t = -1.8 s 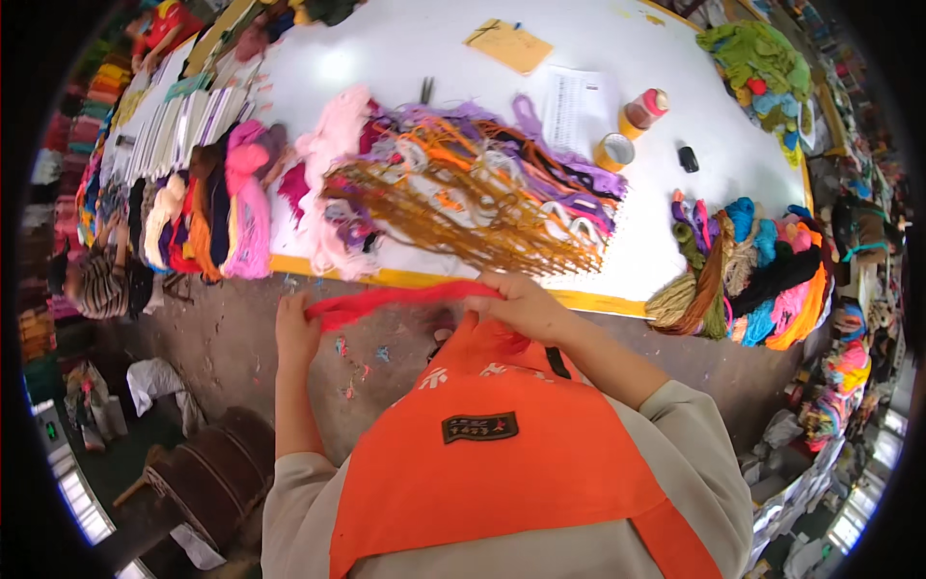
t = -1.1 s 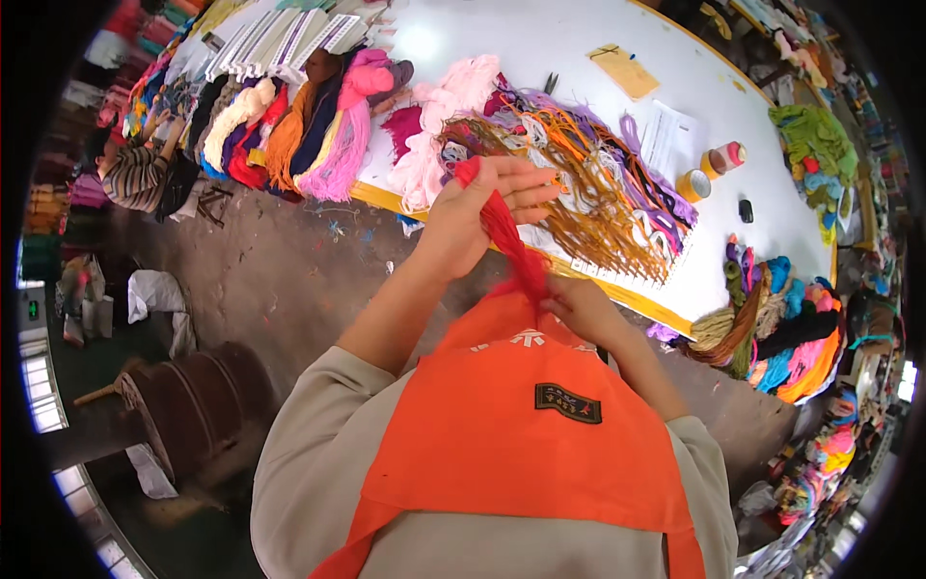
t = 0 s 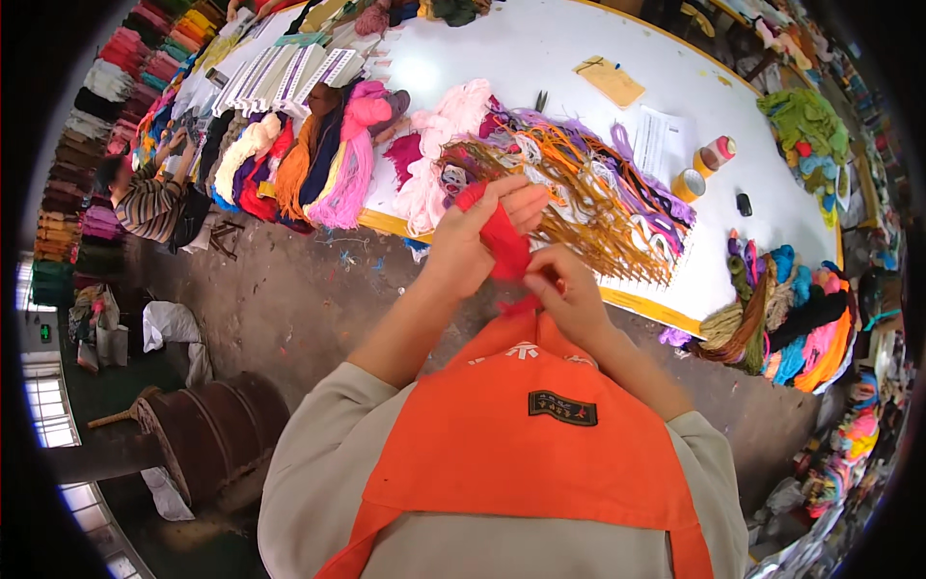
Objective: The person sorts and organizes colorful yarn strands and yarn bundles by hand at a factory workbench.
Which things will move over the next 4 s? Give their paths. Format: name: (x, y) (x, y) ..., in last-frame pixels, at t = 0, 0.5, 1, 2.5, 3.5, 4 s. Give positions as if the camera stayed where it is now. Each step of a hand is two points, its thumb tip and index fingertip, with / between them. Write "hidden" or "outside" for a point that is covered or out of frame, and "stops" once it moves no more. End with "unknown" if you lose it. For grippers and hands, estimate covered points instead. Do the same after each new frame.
red yarn skein: (502, 237) (530, 235) (530, 222) (547, 245) (438, 257) (452, 245)
thin bunch of red yarn strands: hidden hidden hidden hidden (659, 331) (682, 335)
left hand: (484, 183)/(523, 178) (542, 202)/(563, 202) (558, 220)/(565, 214) (551, 209)/(580, 212) (348, 192)/(350, 192) (495, 250)/(503, 253)
right hand: (529, 282)/(533, 269) (563, 236)/(562, 236) (574, 232)/(567, 231) (574, 236)/(570, 231) (735, 339)/(735, 339) (650, 305)/(647, 308)

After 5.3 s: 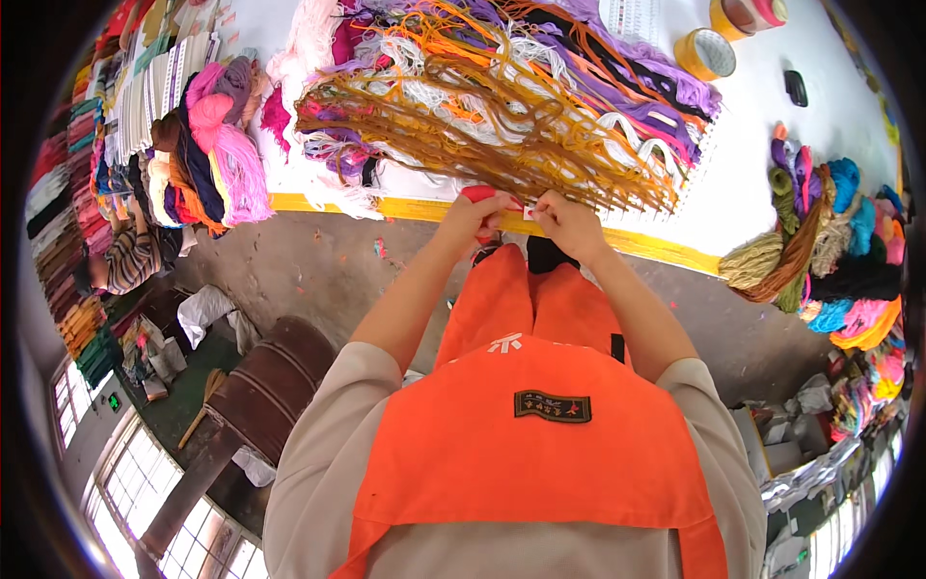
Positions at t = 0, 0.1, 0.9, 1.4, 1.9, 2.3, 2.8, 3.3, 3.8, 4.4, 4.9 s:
red yarn skein: (480, 200) (499, 211) (332, 225) (382, 293) (348, 362) (348, 378) (357, 374) (358, 365) (344, 327) (319, 273) (491, 219)
thin bunch of red yarn strands: (521, 206) (527, 211) (402, 181) (342, 172) stops
thin bunch of red yarn strands: hidden hidden hidden hidden hidden hidden hidden hidden (454, 343) (736, 327) (546, 210)
left hand: (501, 196)/(505, 203) (516, 206)/(523, 211) (305, 172)/(323, 176) (356, 274)/(401, 235) (305, 344)/(353, 325) (305, 377)/(364, 344) (327, 359)/(368, 344) (348, 368)/(390, 340) (300, 275)/(318, 289) (269, 225)/(268, 226) (527, 221)/(528, 228)
right hand: (538, 214)/(545, 210) (536, 215)/(542, 211) (534, 224)/(546, 213) (410, 275)/(410, 260) (383, 347)/(382, 340) (387, 368)/(386, 356) (383, 371)/(382, 357) (385, 367)/(383, 343) (536, 342)/(529, 336) (832, 363)/(834, 355) (567, 216)/(570, 212)

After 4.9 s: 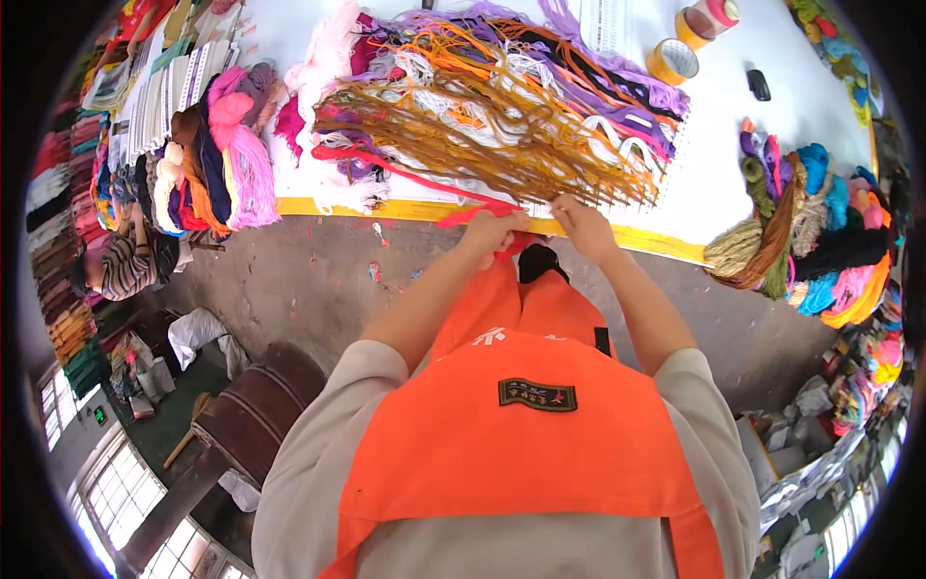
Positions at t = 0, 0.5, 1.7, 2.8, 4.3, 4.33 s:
red yarn skein: (489, 217) (522, 213) (493, 227) (413, 229) (385, 276) (385, 278)
thin bunch of red yarn strands: (538, 207) (542, 209) (519, 204) (432, 170) stops
left hand: (522, 217)/(523, 225) (541, 215)/(541, 223) (486, 193)/(485, 201) (401, 191)/(444, 171) (362, 252)/(429, 221) (365, 253)/(429, 224)
right hand: (557, 213)/(560, 211) (552, 210)/(554, 208) (544, 226)/(552, 216) (434, 216)/(435, 203) (415, 258)/(412, 245) (418, 258)/(414, 245)

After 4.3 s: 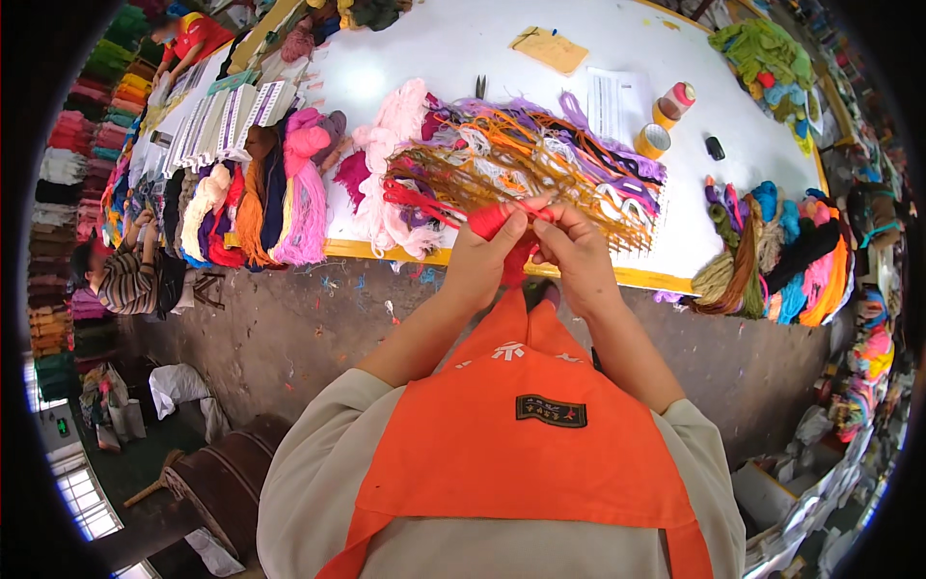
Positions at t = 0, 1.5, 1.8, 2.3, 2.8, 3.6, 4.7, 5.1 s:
red yarn skein: (509, 239) (428, 279) (558, 284) (561, 266) (532, 252) (531, 273) (553, 228) (546, 228)
thin bunch of red yarn strands: hidden (696, 319) (576, 262) (574, 268) (553, 263) (537, 259) (447, 202) (447, 202)
left hand: (511, 208)/(543, 204) (417, 264)/(425, 259) (563, 257)/(566, 262) (577, 267)/(580, 273) (547, 253)/(551, 261) (512, 242)/(512, 246) (548, 191)/(568, 188) (551, 193)/(569, 191)
right hand: (538, 222)/(531, 218) (714, 310)/(715, 307) (594, 259)/(593, 259) (585, 260)/(586, 257) (584, 261)/(586, 261) (582, 273)/(587, 264) (566, 210)/(564, 209) (572, 208)/(566, 208)

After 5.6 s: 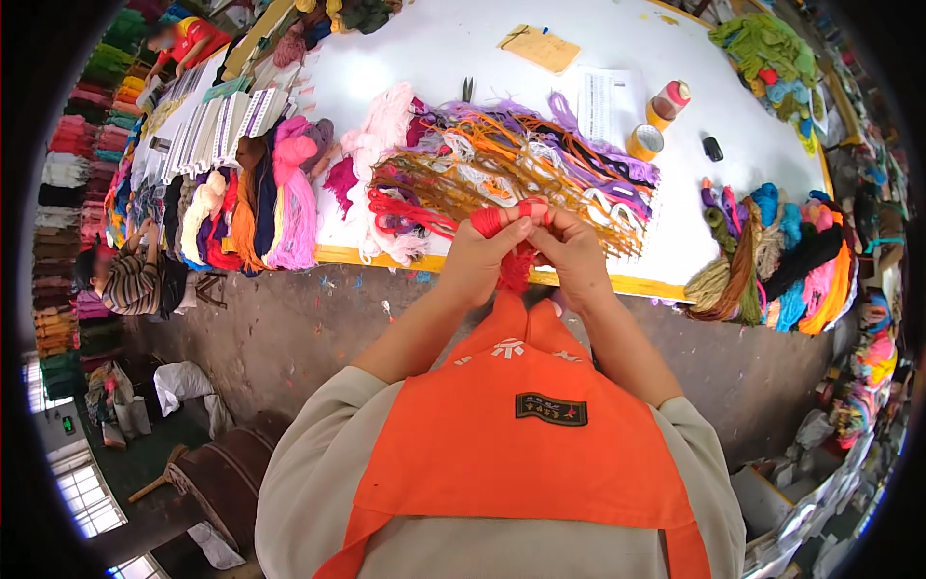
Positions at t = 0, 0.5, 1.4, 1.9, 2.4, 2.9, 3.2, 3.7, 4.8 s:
red yarn skein: (511, 243) (513, 245) (519, 250) (430, 276) (326, 288) (545, 293) (553, 266) (539, 260) (482, 271)
thin bunch of red yarn strands: hidden hidden hidden (598, 254) (704, 341) (582, 255) (581, 256) (575, 256) (519, 241)
left hand: (519, 215)/(538, 207) (513, 210)/(530, 209) (524, 217)/(537, 214) (361, 223)/(359, 232) (284, 264)/(283, 270) (561, 271)/(562, 272) (573, 273)/(573, 274) (553, 264)/(549, 270) (451, 229)/(451, 235)
right hand: (531, 224)/(527, 219) (539, 223)/(536, 220) (543, 228)/(544, 226) (699, 247)/(694, 250) (769, 338)/(771, 337) (588, 264)/(589, 264) (582, 269)/(582, 268) (581, 269)/(583, 268) (578, 280)/(585, 271)

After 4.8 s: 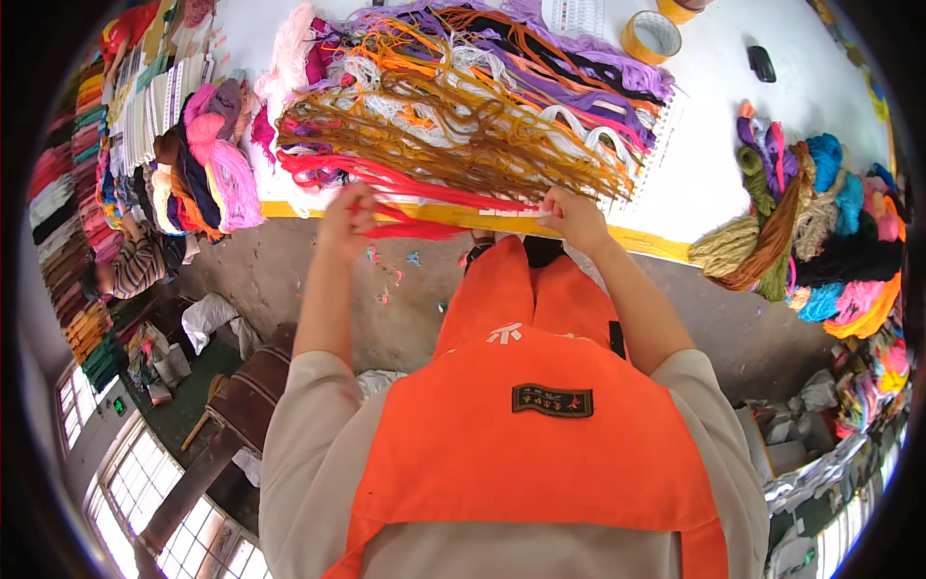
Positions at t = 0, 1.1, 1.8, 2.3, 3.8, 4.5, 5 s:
red yarn skein: (405, 229) (381, 266) (363, 285) (362, 298) (367, 301) (356, 301) (354, 243)
thin bunch of red yarn strands: (441, 194) (323, 180) stops
thin bunch of red yarn strands: hidden hidden hidden hidden (391, 261) (377, 265) (641, 249)
left hand: (362, 185)/(362, 193) (365, 237)/(398, 214) (355, 248)/(367, 257) (343, 278)/(396, 252) (336, 258)/(386, 252) (346, 269)/(362, 272) (264, 228)/(260, 241)
right hand: (542, 223)/(553, 211) (407, 247)/(407, 233) (394, 271)/(395, 264) (393, 285)/(392, 267) (405, 274)/(403, 266) (391, 276)/(388, 268) (761, 288)/(753, 287)

